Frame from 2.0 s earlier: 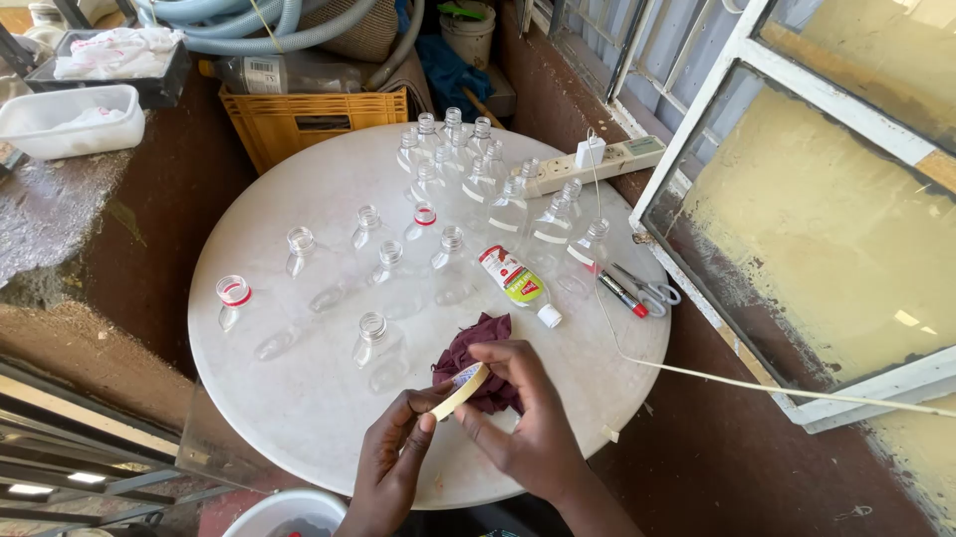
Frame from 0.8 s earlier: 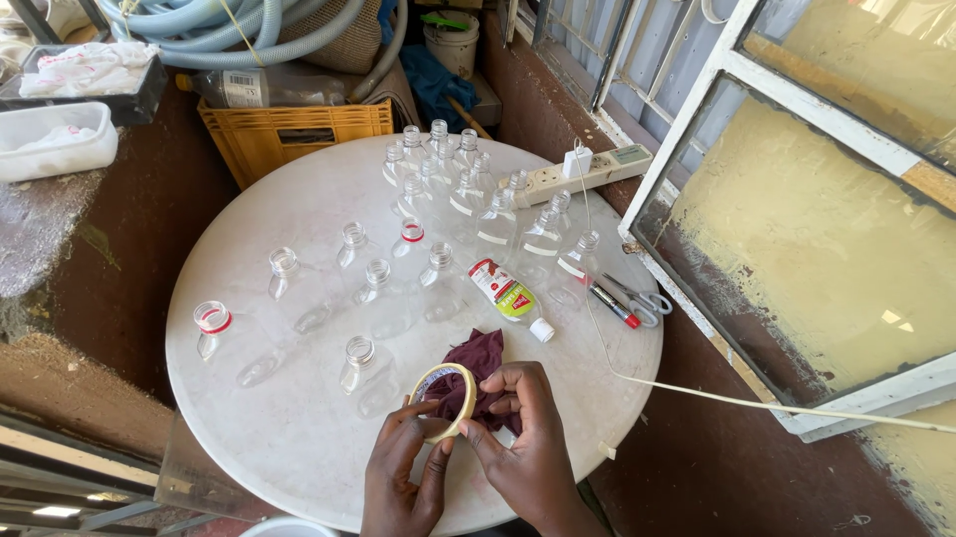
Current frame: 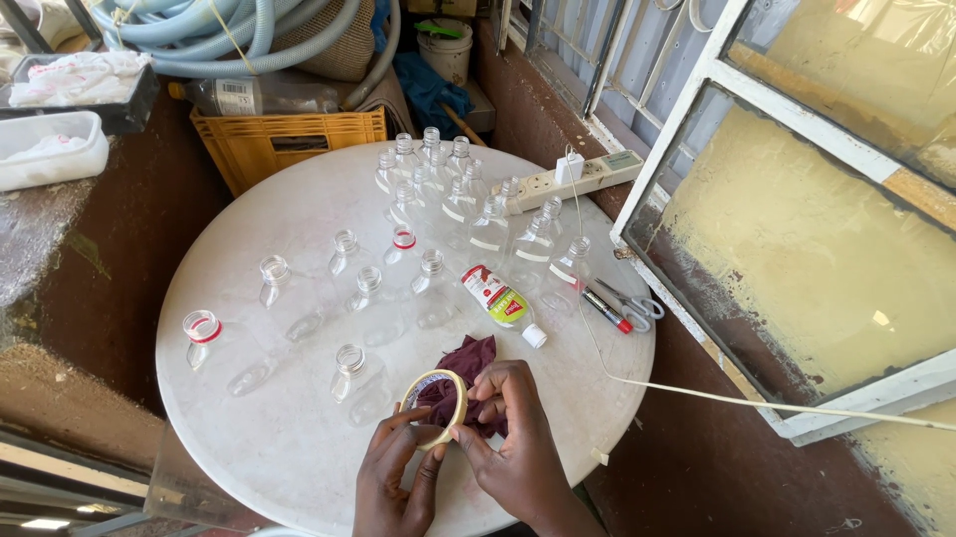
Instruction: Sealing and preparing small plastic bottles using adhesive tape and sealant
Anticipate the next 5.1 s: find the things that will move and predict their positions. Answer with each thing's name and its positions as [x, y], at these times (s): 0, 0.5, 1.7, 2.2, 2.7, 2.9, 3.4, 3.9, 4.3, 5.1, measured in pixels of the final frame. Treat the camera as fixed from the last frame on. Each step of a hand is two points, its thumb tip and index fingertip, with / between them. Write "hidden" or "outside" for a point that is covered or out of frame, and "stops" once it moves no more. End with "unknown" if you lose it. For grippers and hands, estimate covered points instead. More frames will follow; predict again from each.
roll of masking tape: [433, 409] [434, 409] [430, 408] [434, 414] [437, 418] [434, 418] [428, 428] [424, 429] stops
right hand: [457, 428]/[478, 403] [458, 428]/[479, 404] [465, 405]/[465, 403] [472, 417]/[475, 418] [467, 454]/[466, 454] [442, 482]/[452, 490] [460, 446]/[482, 435] [454, 441]/[450, 432] [455, 438]/[448, 438] [456, 459]/[450, 463]

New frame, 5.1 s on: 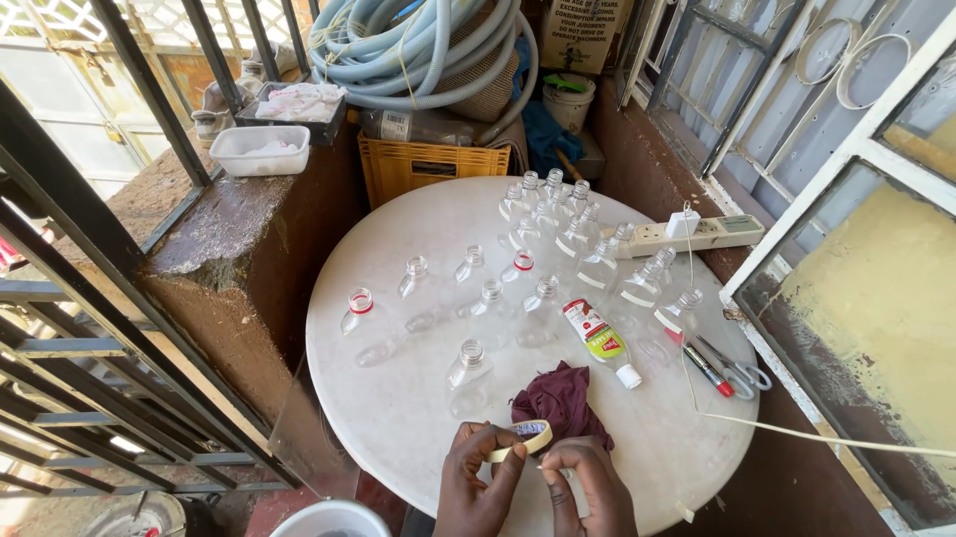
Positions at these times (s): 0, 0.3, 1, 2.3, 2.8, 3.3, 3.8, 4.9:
small clear plastic bottle: [471, 382] [471, 382] [471, 382] [455, 368] [455, 384] [457, 384] [457, 385] [440, 400]
left hand: [521, 443]/[527, 443] [523, 487]/[532, 472] [522, 465]/[514, 471] [467, 388]/[462, 370] [466, 402]/[460, 375] [470, 406]/[460, 373] [468, 407]/[462, 379] [421, 392]/[447, 384]
right hand: [554, 466]/[546, 468] [570, 448]/[563, 435] [529, 470]/[524, 466] [495, 391]/[500, 394] [462, 388]/[472, 390] [462, 385]/[473, 387] [461, 385]/[472, 388] [449, 388]/[461, 367]

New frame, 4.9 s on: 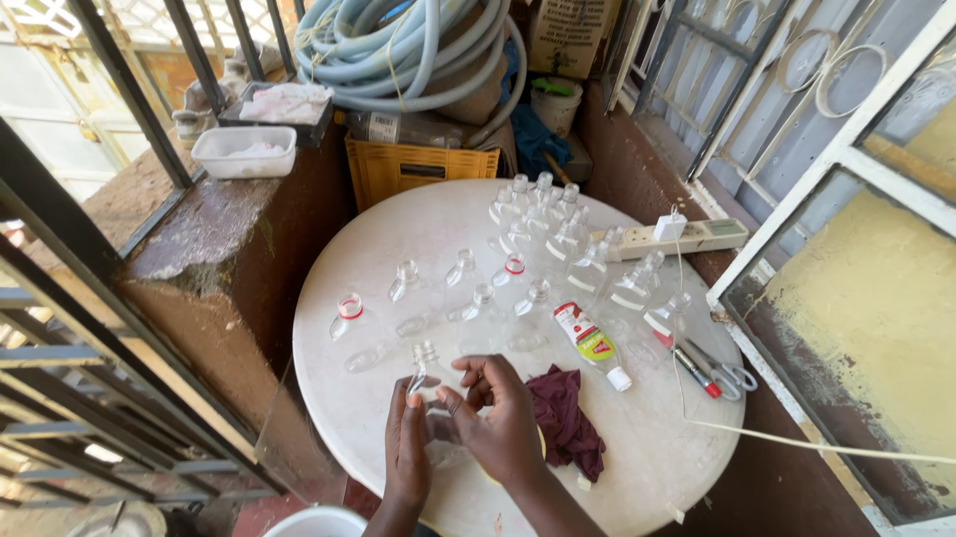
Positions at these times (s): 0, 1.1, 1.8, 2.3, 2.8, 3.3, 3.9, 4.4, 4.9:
small clear plastic bottle: [433, 403] [439, 410] [626, 391] [738, 341] [697, 311] [678, 310] stops
left hand: [414, 395]/[440, 386] [417, 397]/[446, 389] [424, 401]/[446, 398] [439, 402]/[453, 406] [443, 402]/[456, 408] [445, 404]/[459, 409] [449, 404]/[461, 409] [451, 405]/[463, 408] [455, 406]/[441, 381]
right hand: [442, 390]/[454, 369] [445, 402]/[453, 377] [609, 389]/[637, 377] [721, 343]/[751, 335] [691, 300]/[707, 301] [673, 321]/[689, 300] [713, 309]/[712, 302] [609, 329]/[612, 322] [467, 318]/[473, 290]

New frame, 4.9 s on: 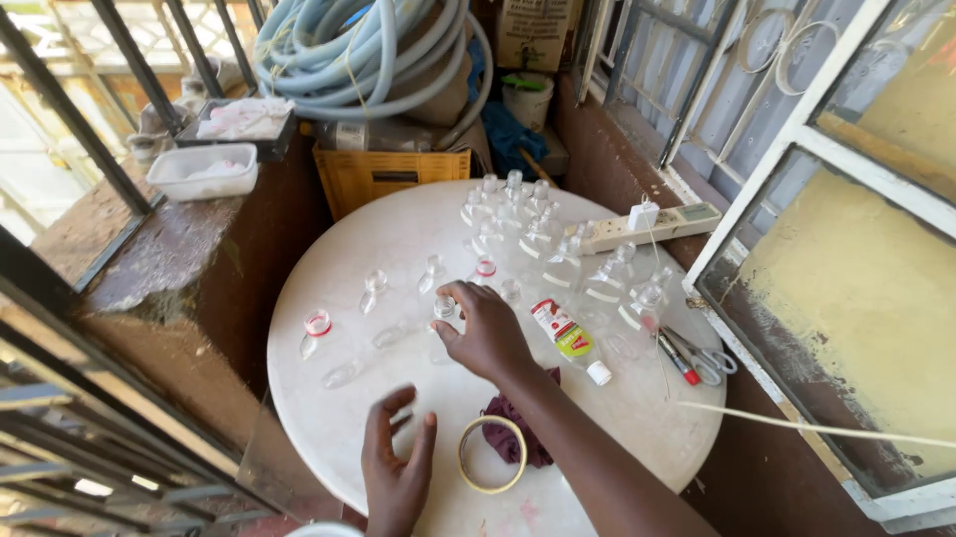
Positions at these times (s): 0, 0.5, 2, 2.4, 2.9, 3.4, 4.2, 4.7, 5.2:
roll of masking tape: [491, 455] [491, 455] [460, 463] [461, 469] [460, 471] [463, 474] [466, 471] stops
small clear plastic bottle: [445, 328] [412, 389] [424, 402] stops
left hand: [427, 417]/[413, 392] [428, 413]/[413, 413] [464, 483]/[461, 489] [482, 493]/[485, 472] [485, 493]/[487, 472] [488, 494]/[490, 475] [491, 490]/[494, 467] stops
right hand: [436, 327]/[440, 297] [409, 390]/[408, 339] [490, 462]/[488, 426] [489, 480]/[494, 464] [493, 483]/[504, 475] [494, 483]/[510, 472] [502, 479]/[516, 467] [499, 476]/[516, 473] [501, 475]/[519, 476]

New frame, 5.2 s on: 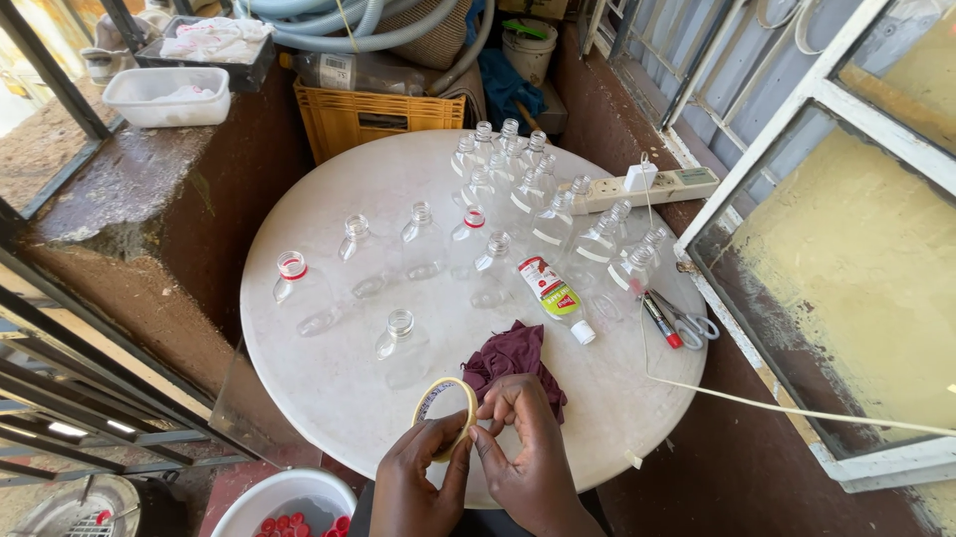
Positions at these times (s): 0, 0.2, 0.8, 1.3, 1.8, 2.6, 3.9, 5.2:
left hand: [468, 438]/[475, 417] [470, 438]/[475, 419] [472, 438]/[477, 410] [470, 435]/[478, 413] [477, 437]/[472, 446] [466, 426]/[469, 440] [467, 433]/[465, 440] [470, 443]/[472, 446]
right hand: [478, 425]/[496, 425] [479, 425]/[500, 426] [487, 407]/[484, 415] [491, 424]/[490, 426] [499, 414]/[498, 423] [502, 418]/[480, 413] [475, 421]/[473, 426] [480, 411]/[475, 407]

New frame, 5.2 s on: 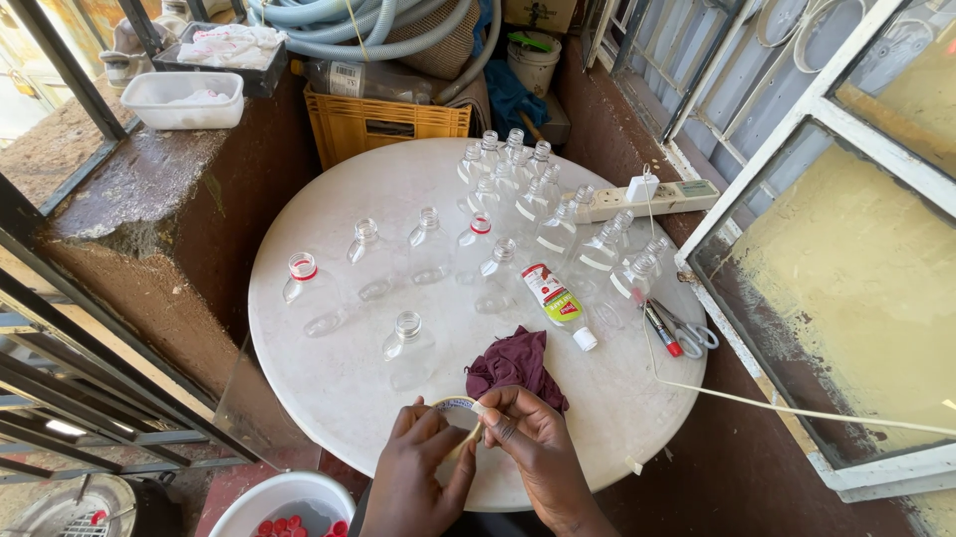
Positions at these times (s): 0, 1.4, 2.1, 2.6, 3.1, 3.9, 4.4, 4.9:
small clear plastic bottle: [409, 351] [409, 351] [409, 351] [394, 341] [396, 343] [387, 352] [385, 357] [386, 361]
left hand: [474, 444]/[476, 447] [441, 417]/[436, 419] [422, 389]/[363, 342] [415, 356]/[406, 349] [409, 362]/[401, 333] [391, 358]/[392, 344] [370, 353]/[390, 348] [362, 356]/[390, 344]
right hand: [484, 413]/[479, 409] [459, 410]/[460, 406] [443, 379]/[454, 381] [414, 351]/[427, 354] [405, 345]/[418, 350] [392, 353]/[412, 356] [386, 355]/[415, 346] [394, 351]/[400, 335]

